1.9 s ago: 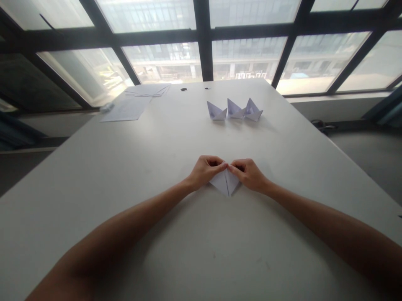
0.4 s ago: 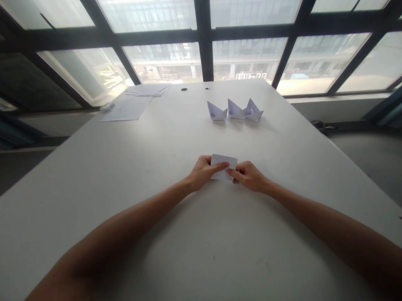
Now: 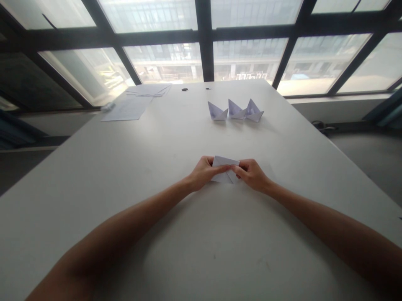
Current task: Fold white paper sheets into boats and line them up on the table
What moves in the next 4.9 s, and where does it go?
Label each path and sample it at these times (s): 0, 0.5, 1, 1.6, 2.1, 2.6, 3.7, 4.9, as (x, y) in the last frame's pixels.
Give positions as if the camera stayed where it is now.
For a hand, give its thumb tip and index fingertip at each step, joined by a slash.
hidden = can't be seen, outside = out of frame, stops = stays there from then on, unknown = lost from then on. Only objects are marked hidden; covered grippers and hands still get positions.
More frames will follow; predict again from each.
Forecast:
folded white paper boat: (225, 169) (226, 170) (224, 165) (231, 155) (230, 160) (229, 160) (228, 171) (219, 148)
left hand: (231, 166)/(230, 169) (231, 168)/(230, 170) (228, 162)/(227, 165) (229, 161)/(228, 170) (229, 161)/(227, 166) (232, 167)/(229, 163) (233, 166)/(229, 170) (220, 157)/(221, 147)
right hand: (231, 167)/(240, 178) (238, 157)/(241, 174) (226, 175)/(234, 182) (231, 165)/(234, 174) (230, 170)/(234, 178) (228, 171)/(234, 179) (231, 164)/(240, 173) (233, 161)/(238, 163)

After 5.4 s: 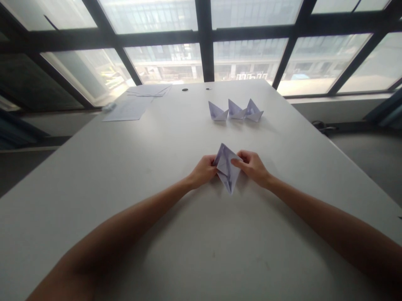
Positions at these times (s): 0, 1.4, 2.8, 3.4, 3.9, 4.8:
folded white paper boat: (228, 168) (231, 166) (232, 165) (232, 164) (231, 163) (227, 159)
left hand: (227, 167)/(225, 169) (223, 167)/(224, 163) (224, 164)/(228, 161) (223, 162)/(226, 157) (225, 157)/(226, 160) (221, 161)/(223, 161)
right hand: (232, 159)/(237, 163) (238, 163)/(241, 158) (239, 164)/(235, 154) (237, 164)/(234, 151) (236, 160)/(233, 152) (235, 159)/(232, 151)

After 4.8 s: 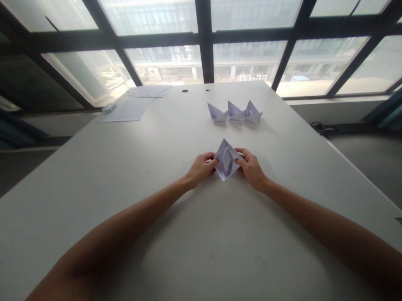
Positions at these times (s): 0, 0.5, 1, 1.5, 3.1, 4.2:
folded white paper boat: (226, 160) (225, 159) (225, 158) (225, 158) (199, 118) (198, 116)
left hand: (220, 162)/(222, 162) (214, 162)/(217, 160) (214, 158)/(215, 157) (215, 156)/(215, 156) (193, 114)/(190, 115) (223, 171)/(219, 155)
right hand: (233, 160)/(231, 152) (236, 160)/(236, 151) (235, 158)/(236, 152) (235, 160)/(235, 151) (236, 158)/(232, 159) (225, 170)/(225, 155)

